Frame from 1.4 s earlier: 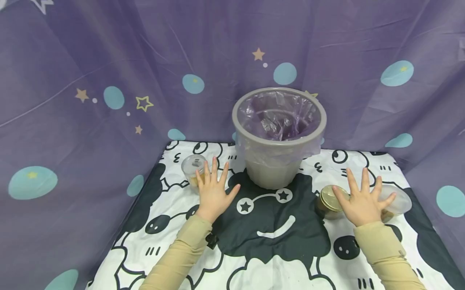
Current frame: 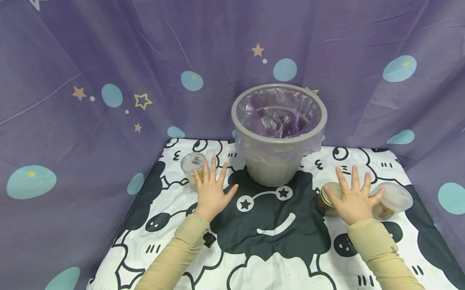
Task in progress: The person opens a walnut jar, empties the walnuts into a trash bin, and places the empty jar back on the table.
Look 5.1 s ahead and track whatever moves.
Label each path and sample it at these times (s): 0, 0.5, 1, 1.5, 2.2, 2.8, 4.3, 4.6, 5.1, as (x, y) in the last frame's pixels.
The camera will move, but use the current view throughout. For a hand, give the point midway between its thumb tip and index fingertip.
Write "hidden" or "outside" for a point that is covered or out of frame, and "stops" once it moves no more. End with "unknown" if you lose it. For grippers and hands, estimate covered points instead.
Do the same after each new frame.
clear plastic jar: (195, 169) (195, 169) (195, 169) (195, 169) (195, 169) (196, 172) (232, 190) (241, 194) (250, 199)
clear plastic lid: (193, 163) (193, 163) (193, 163) (193, 163) (193, 163) (193, 163) (235, 185) (244, 189) (256, 196)
bunch of walnuts: (195, 178) (195, 178) (195, 178) (195, 178) (195, 178) (197, 176) (233, 195) (240, 199) (244, 203)

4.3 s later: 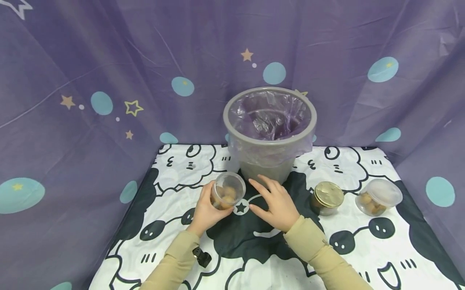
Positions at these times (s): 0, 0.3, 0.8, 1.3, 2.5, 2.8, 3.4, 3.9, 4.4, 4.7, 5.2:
clear plastic jar: (226, 193) (234, 196) (244, 201) (249, 205) (250, 207) stops
clear plastic lid: (230, 188) (239, 191) (250, 198) (258, 203) (260, 206) stops
bunch of walnuts: (227, 198) (233, 201) (236, 205) (241, 209) (243, 211) stops
left hand: (221, 194) (227, 197) (234, 202) (239, 205) (242, 208) stops
right hand: (244, 192) (248, 192) (247, 198) (245, 202) (248, 208) (248, 207) (251, 208) (252, 219) (252, 202) (251, 203) (250, 209)

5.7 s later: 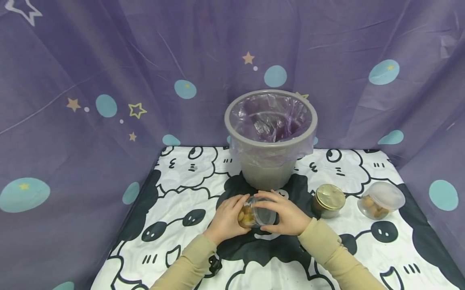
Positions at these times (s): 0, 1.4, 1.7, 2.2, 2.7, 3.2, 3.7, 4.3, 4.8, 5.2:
clear plastic jar: (251, 213) (253, 213) (253, 213) (254, 214) (254, 213) (253, 213) (253, 214) (253, 213) (249, 209) (243, 203)
clear plastic lid: (264, 212) (266, 211) (267, 212) (267, 210) (266, 209) (265, 210) (265, 212) (267, 211) (270, 209) (276, 206)
bunch of walnuts: (246, 217) (247, 217) (248, 218) (248, 218) (248, 218) (247, 218) (247, 218) (247, 218) (244, 214) (237, 209)
left hand: (244, 211) (245, 212) (246, 212) (246, 212) (246, 213) (245, 213) (245, 213) (246, 214) (242, 210) (234, 205)
right hand: (252, 217) (253, 214) (252, 216) (251, 207) (254, 206) (254, 209) (255, 214) (258, 217) (259, 211) (267, 206)

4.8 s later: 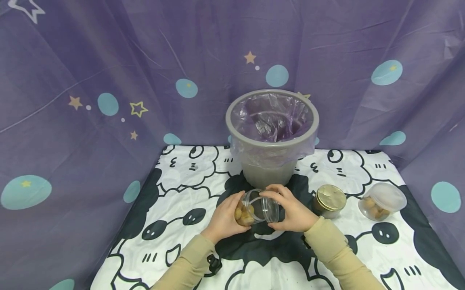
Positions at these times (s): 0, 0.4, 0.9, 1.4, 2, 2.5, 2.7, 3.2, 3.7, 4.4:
clear plastic jar: (249, 209) (243, 202) (230, 199) (222, 199) stops
clear plastic lid: (270, 209) (277, 206) (281, 208) (280, 214) (282, 216) (283, 217) (282, 217) (283, 218) (283, 218) (288, 218)
bunch of walnuts: (244, 213) (238, 209) (224, 206) (218, 206) stops
left hand: (242, 209) (234, 204) (221, 202) (213, 201) stops
right hand: (260, 211) (267, 206) (273, 210) (274, 215) (275, 217) (276, 218) (276, 217) (277, 218) (277, 219) (283, 201)

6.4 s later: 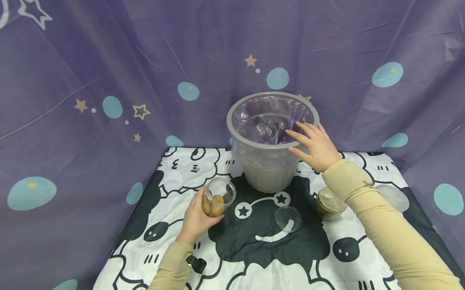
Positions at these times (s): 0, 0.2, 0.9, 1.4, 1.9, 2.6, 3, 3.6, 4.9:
clear plastic jar: (218, 197) (217, 195) (205, 181) (203, 164) (207, 145) (212, 125) (216, 118) (224, 117) (229, 117)
bunch of walnuts: (214, 205) (212, 203) (200, 189) (198, 172) (200, 155) (205, 135) (210, 129) (217, 126) (225, 124)
left hand: (209, 200) (208, 198) (196, 184) (194, 167) (196, 149) (202, 129) (207, 122) (212, 119) (219, 117)

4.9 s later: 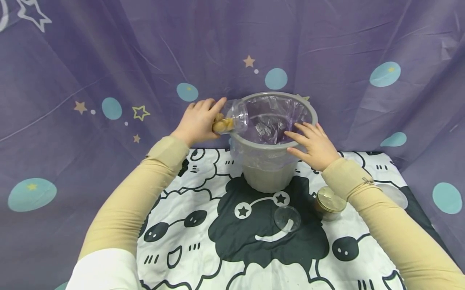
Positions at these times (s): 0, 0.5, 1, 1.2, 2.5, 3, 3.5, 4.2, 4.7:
clear plastic jar: (227, 118) (228, 118) (230, 117) (231, 117) (233, 116) (233, 116) (232, 116) (235, 113) (236, 111)
bunch of walnuts: (223, 125) (225, 124) (232, 124) (232, 124) (243, 126) stops
left hand: (217, 117) (219, 117) (221, 116) (221, 117) (228, 116) unknown

